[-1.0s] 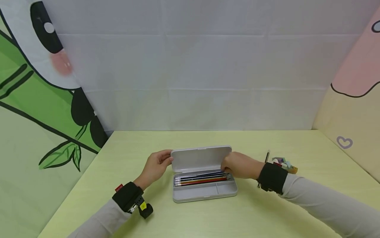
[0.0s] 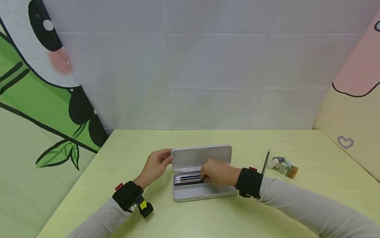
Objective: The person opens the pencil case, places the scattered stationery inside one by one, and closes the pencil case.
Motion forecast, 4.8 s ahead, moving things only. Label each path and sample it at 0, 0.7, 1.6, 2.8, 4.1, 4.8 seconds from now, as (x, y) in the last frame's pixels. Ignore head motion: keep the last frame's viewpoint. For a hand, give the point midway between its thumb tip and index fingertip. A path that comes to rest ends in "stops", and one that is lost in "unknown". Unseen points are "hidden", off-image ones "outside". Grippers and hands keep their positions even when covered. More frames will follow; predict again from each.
dark blue pencil: (191, 180) (193, 177) (200, 175) (200, 175) (200, 175) hidden
dark green pencil: (266, 163) (266, 163) (266, 163) (257, 171) (200, 178) (189, 182)
right hand: (198, 181) (201, 180) (231, 164) (256, 165) (205, 173) (198, 179)

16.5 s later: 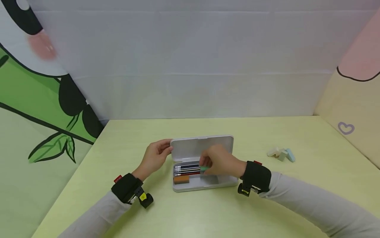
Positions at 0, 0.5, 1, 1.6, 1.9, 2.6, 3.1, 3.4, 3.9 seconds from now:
green and gray eraser: (204, 169) (196, 176) stops
right hand: (198, 171) (189, 178) (186, 179) (185, 179) (185, 178) (194, 175) (226, 158) (246, 148) unknown

